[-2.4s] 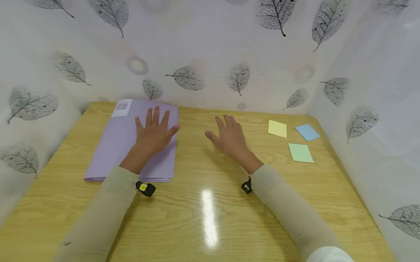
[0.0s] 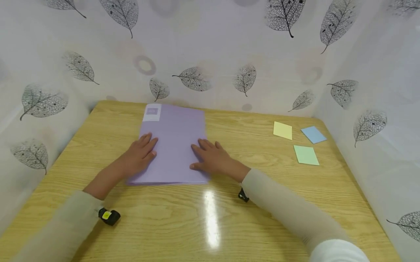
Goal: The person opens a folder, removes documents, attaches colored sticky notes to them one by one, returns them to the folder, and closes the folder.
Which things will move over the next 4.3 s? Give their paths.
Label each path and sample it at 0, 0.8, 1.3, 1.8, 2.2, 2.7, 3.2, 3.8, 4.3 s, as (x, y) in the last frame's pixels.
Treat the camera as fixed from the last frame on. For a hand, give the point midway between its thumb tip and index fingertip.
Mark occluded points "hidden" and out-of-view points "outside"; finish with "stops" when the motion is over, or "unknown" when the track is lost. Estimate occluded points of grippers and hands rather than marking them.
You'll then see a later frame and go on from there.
purple folder: (172, 144) (204, 148) (209, 147) (211, 146) (211, 146) (211, 146) (212, 146) (214, 141) (187, 140)
left hand: (155, 145) (189, 152) (195, 151) (199, 151) (208, 175) (206, 172) (207, 167) (198, 163) (170, 166)

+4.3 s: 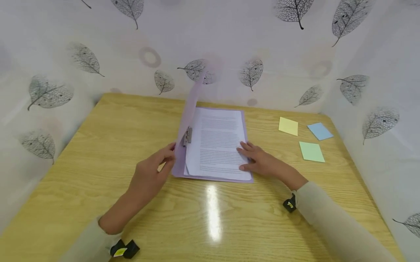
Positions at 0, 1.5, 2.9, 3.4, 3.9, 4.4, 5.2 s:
purple folder: (192, 135) (173, 136) stops
left hand: (174, 160) (118, 148) (187, 148) (185, 148) (186, 144) (190, 129) (191, 115)

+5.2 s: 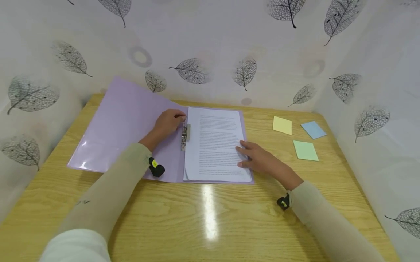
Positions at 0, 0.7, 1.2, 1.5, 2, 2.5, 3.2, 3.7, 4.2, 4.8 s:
purple folder: (165, 138) (165, 138) (164, 138) (164, 138) (164, 139) (164, 138) (151, 138) (115, 135) (90, 128) (80, 125)
stack of printed documents: (216, 144) (216, 144) (216, 144) (216, 144) (216, 144) (215, 145) (222, 147) (227, 149) stops
left hand: (184, 116) (181, 118) (155, 148) (135, 167) (139, 164) (143, 159) (122, 156) (82, 150) (45, 141) (23, 139)

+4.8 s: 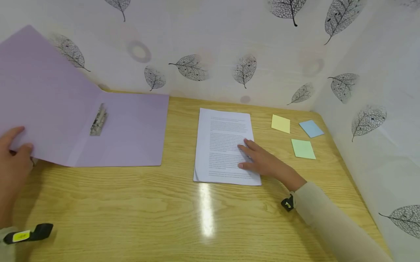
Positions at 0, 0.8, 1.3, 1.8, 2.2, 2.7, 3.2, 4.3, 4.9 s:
stack of printed documents: (226, 146) (226, 146) (226, 146) (226, 146) (227, 146) (225, 148) (222, 152) stops
yellow sticky note pad: (281, 124) (281, 124) (281, 124) (281, 124) (281, 124) (281, 124) (281, 124) (280, 123) (268, 127)
left hand: (19, 134) (14, 131) (73, 153) (182, 149) (199, 149) (196, 155) (192, 160) stops

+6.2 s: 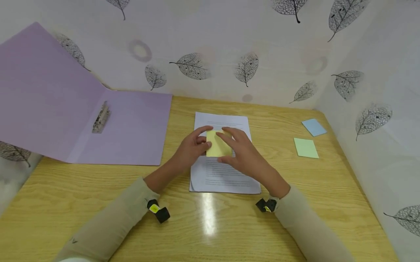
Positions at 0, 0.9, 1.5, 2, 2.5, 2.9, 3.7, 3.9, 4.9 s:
yellow sticky note pad: (219, 143) (220, 148) (220, 148) (219, 149) (213, 144) (209, 143) (155, 171) (141, 184) (138, 195)
single yellow sticky note: hidden hidden hidden (219, 144) (224, 138) (226, 135) (239, 136) (242, 138) (235, 140)
left hand: (212, 135) (212, 138) (212, 139) (210, 139) (204, 135) (199, 133) (148, 158) (136, 170) (166, 153)
right hand: (217, 148) (220, 144) (218, 146) (223, 141) (229, 136) (234, 132) (247, 133) (250, 135) (243, 138)

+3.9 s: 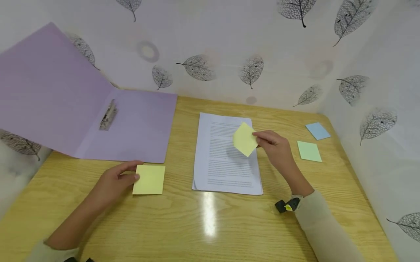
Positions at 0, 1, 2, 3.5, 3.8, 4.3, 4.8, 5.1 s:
yellow sticky note pad: (149, 180) (156, 191) stops
single yellow sticky note: (245, 139) (239, 141) (234, 137) (213, 167) stops
left hand: (141, 167) (171, 152) (227, 133) (203, 157) (202, 158) (202, 157) stops
right hand: (254, 137) (247, 139) (232, 145) (222, 159) (221, 159) (220, 158) (217, 156) (227, 156)

